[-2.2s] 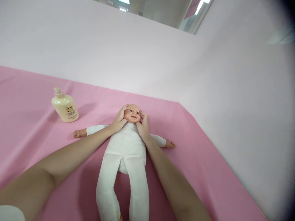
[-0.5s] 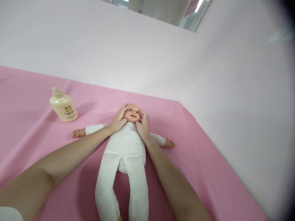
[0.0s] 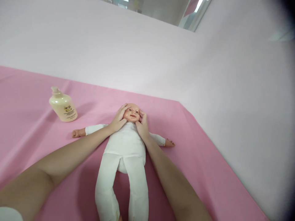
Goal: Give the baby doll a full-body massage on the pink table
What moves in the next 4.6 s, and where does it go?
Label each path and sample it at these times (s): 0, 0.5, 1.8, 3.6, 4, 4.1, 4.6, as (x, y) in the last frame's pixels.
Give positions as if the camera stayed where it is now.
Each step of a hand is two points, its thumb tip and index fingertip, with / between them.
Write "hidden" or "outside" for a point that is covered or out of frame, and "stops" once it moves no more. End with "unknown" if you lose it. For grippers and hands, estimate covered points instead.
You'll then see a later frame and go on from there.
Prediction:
left hand: (126, 118)/(130, 107) (127, 118)/(131, 110) (126, 118)/(127, 105) (145, 142)/(149, 131) (144, 138)/(140, 124) (142, 135)/(137, 120) (126, 132)/(122, 120)
right hand: (136, 120)/(139, 111) (136, 121)/(138, 110) (137, 122)/(138, 113) (125, 130)/(133, 118) (130, 139)/(133, 124) (132, 140)/(133, 126) (144, 155)/(142, 143)

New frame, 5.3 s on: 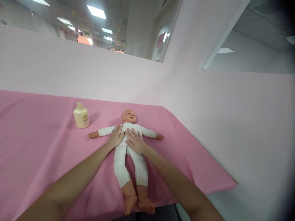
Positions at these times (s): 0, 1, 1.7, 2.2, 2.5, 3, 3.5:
left hand: (124, 132)/(123, 125) (124, 132)/(124, 126) (123, 132)/(123, 126) (123, 132)/(124, 128) (121, 131)/(120, 135) (121, 131)/(119, 137) (121, 134)/(117, 133)
right hand: (126, 142)/(124, 132) (128, 134)/(125, 129) (127, 137)/(133, 128) (131, 133)/(129, 127) (139, 130)/(139, 131) (142, 132)/(144, 131) (144, 130)/(149, 126)

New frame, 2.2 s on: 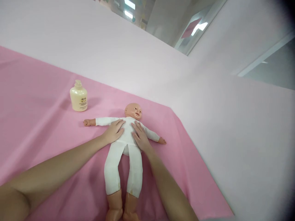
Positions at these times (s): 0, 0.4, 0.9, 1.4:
left hand: (123, 128)/(125, 123) (121, 126)/(120, 130) (122, 127)/(118, 133) (121, 130)/(116, 126)
right hand: (133, 132)/(132, 124) (143, 130)/(141, 131) (145, 133)/(147, 132) (148, 132)/(154, 127)

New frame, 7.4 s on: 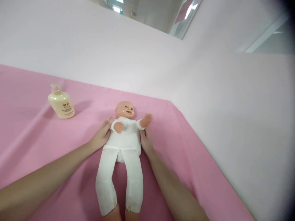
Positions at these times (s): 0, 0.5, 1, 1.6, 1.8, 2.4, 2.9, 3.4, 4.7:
left hand: (112, 128)/(114, 119) (109, 125)/(110, 118) (102, 120)/(99, 113) (108, 123)/(108, 116) (104, 120)/(101, 114) (112, 128)/(116, 120) (107, 122)/(105, 117) unknown
right hand: (141, 128)/(141, 121) (141, 129)/(141, 123) (147, 127)/(149, 121) (144, 129)/(144, 123) (147, 127)/(148, 122) (139, 130)/(138, 123) (143, 129)/(144, 123) (147, 127)/(160, 121) (144, 128)/(148, 120)

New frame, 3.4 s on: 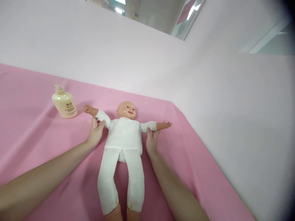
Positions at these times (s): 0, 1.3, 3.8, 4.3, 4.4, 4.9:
right hand: (149, 127)/(161, 122) (146, 128)/(149, 121) (139, 132)/(138, 125) (147, 129)/(147, 123) (149, 128)/(149, 123) (142, 129)/(142, 126)

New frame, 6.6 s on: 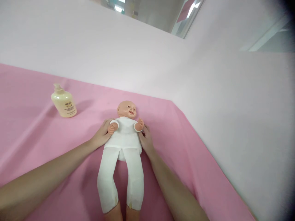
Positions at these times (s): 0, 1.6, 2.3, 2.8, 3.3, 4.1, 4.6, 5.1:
right hand: (139, 130)/(138, 122) (141, 129)/(140, 123) (141, 129)/(139, 123) (141, 129)/(140, 122) (144, 127)/(142, 122) (141, 128)/(142, 121) (145, 127)/(144, 122) (139, 129)/(138, 123)

